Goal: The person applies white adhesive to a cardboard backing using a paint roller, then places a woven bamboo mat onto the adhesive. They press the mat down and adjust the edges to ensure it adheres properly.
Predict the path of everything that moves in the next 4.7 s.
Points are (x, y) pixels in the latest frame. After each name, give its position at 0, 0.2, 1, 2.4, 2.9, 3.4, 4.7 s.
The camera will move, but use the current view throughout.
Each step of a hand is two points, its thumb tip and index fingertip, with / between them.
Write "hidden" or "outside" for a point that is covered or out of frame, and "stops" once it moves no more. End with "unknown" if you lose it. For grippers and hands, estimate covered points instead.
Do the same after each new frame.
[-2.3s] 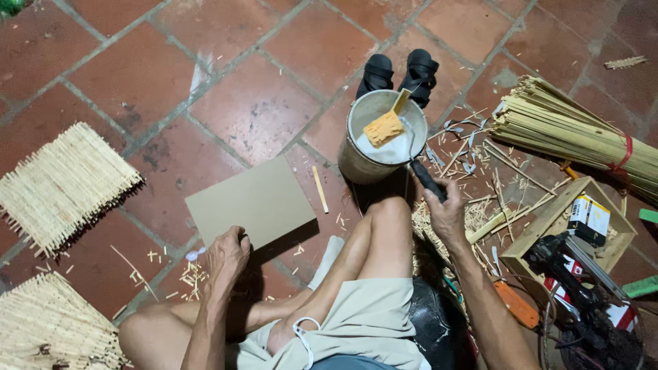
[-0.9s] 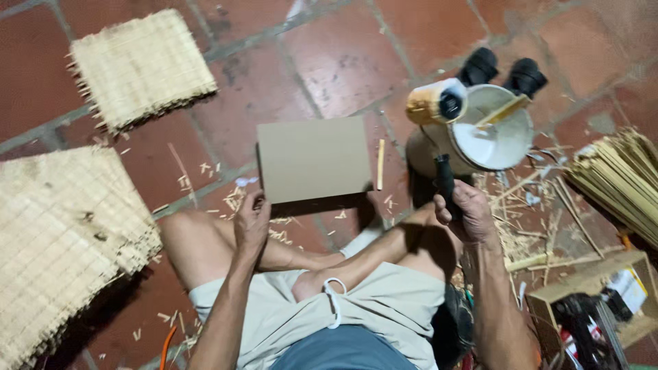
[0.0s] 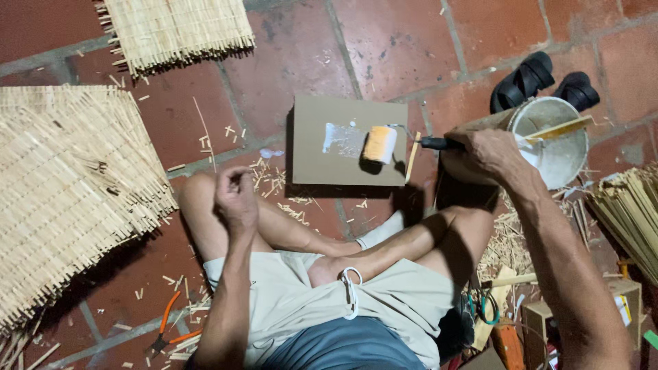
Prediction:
paint roller with orange sleeve and black handle: (380, 145) (378, 139) (362, 128) (398, 113) (299, 104) (402, 106) (302, 141)
left hand: (247, 174)/(245, 170) (224, 173)/(218, 180) (205, 167)/(204, 178) (305, 192)/(301, 176) (308, 190)/(303, 182) (306, 182)/(301, 178) (236, 156)/(236, 151)
right hand: (452, 150)/(448, 137) (446, 146)/(447, 136) (430, 132)/(432, 115) (457, 112)/(456, 100) (362, 95)/(364, 87) (449, 145)/(454, 141) (333, 197)/(330, 171)

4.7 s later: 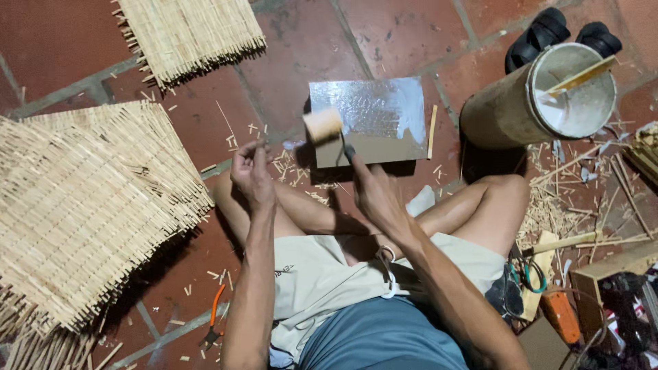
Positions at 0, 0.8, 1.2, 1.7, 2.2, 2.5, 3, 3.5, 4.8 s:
paint roller with orange sleeve and black handle: (323, 125) (344, 160) (441, 148) (365, 141) (369, 129) (340, 129) (423, 68) (423, 157) (332, 134)
right hand: (359, 177)/(353, 152) (407, 155)/(400, 145) (497, 143)/(493, 127) (419, 123)/(411, 118) (436, 118)/(427, 107) (391, 111)/(387, 106) (459, 108)/(456, 99) (465, 203)/(465, 188) (395, 125)/(391, 109)

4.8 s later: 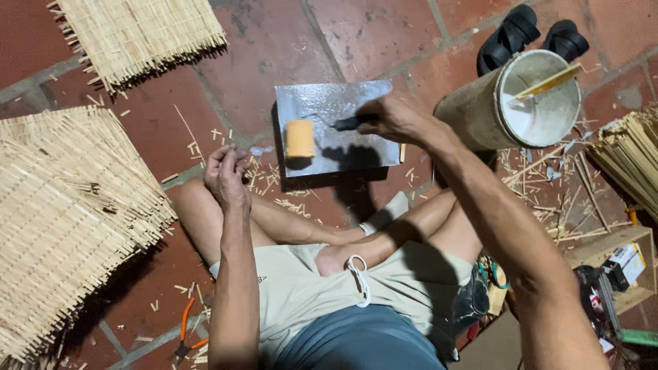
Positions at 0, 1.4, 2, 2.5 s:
paint roller with orange sleeve and black handle: (299, 140) (343, 98) (320, 86) (372, 87)
right hand: (363, 132)/(360, 114) (407, 84)/(402, 67) (388, 71)/(383, 56) (438, 73)/(435, 57)

